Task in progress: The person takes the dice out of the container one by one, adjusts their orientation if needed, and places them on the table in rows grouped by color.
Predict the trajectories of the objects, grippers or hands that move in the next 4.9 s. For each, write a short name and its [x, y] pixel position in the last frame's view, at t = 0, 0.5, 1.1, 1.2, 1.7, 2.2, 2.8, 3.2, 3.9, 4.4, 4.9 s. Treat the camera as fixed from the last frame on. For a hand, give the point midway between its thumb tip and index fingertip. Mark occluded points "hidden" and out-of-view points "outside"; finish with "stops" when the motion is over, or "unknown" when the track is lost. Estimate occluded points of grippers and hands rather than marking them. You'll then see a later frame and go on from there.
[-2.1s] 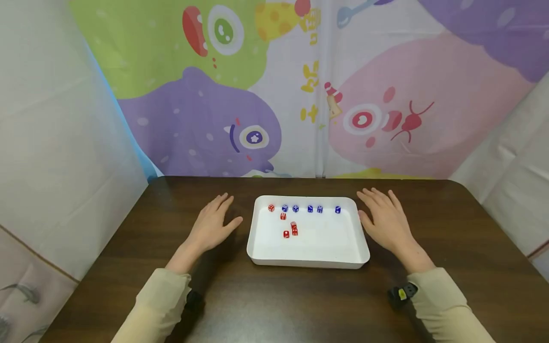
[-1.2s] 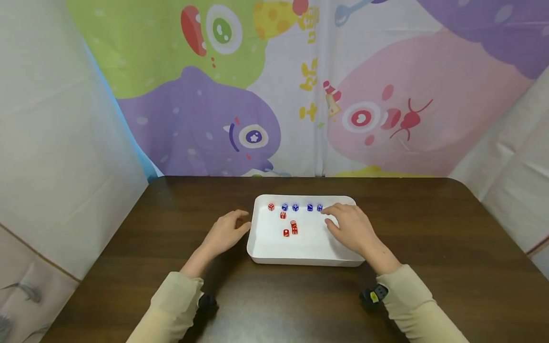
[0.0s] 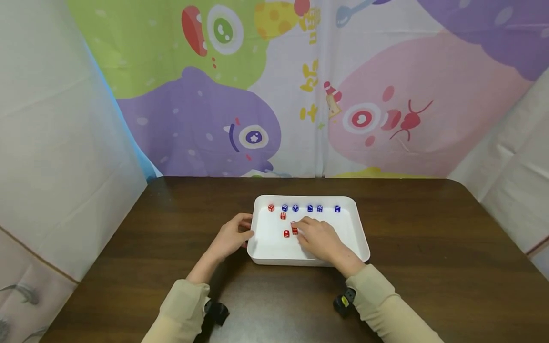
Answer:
red die: [295, 232] [295, 233] [298, 237] [298, 237] [295, 239] [288, 243] [283, 250] [281, 256] [265, 277] [263, 286] [264, 292]
right hand: [291, 227] [291, 230] [291, 234] [291, 234] [290, 236] [283, 240] [279, 247] [275, 252] [261, 274] [259, 284] [260, 288]

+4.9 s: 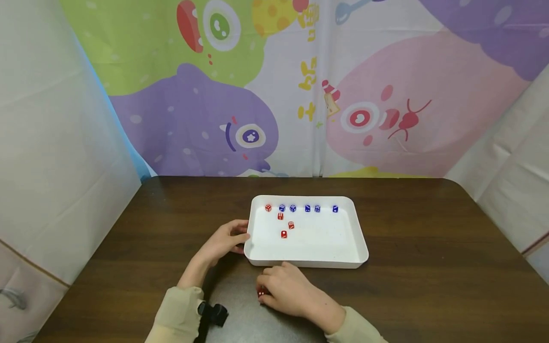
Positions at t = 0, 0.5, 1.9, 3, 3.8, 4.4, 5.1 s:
right hand: [258, 290] [255, 293] [253, 291] [268, 240] [276, 232] [278, 236] [279, 236]

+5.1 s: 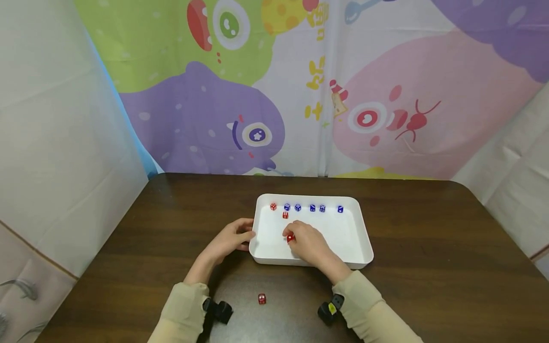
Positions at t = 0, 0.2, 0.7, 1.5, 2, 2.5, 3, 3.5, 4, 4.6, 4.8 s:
red die: [290, 238] [290, 241] [288, 246] [279, 265] [277, 285] [276, 296] stops
right hand: [284, 235] [283, 238] [281, 243] [274, 262] [274, 281] [275, 291] [273, 293] [269, 289] [275, 257] [288, 229] [291, 225]

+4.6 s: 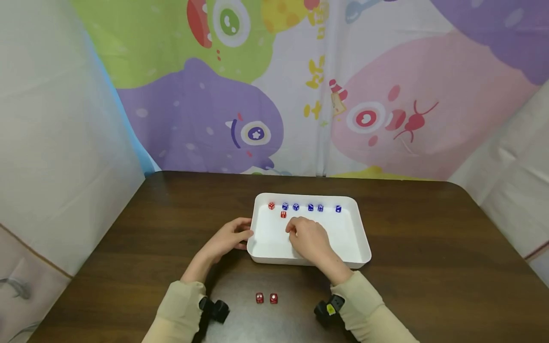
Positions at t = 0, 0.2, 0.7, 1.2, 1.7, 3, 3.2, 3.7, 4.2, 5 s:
red die: [294, 223] [294, 223] [294, 223] [294, 224] [296, 227] [293, 237] [294, 240] [291, 250] [292, 259] [289, 285]
right hand: [287, 229] [289, 224] [289, 220] [290, 223] [292, 227] [286, 235] [286, 238] [284, 247] [284, 256] [282, 280]

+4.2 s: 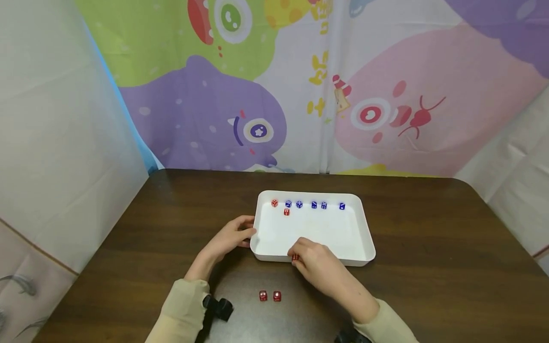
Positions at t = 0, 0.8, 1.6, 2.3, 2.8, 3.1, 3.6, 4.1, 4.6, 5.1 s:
red die: [295, 257] [292, 283] [292, 295] stops
right hand: [287, 254] [285, 278] [286, 291] [282, 291] [282, 259] [282, 239] [287, 219] [287, 209] [278, 215] [285, 219]

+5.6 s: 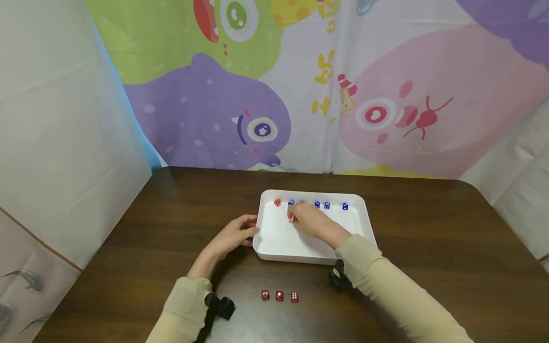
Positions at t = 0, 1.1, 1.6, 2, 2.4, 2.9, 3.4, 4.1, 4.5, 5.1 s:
red die: [293, 218] [304, 234] [304, 250] [301, 266] [304, 284] [306, 293] [307, 295] stops
right hand: [289, 219] [296, 232] [296, 247] [295, 263] [300, 278] [303, 288] [304, 289] [304, 289] [304, 285] [303, 241]

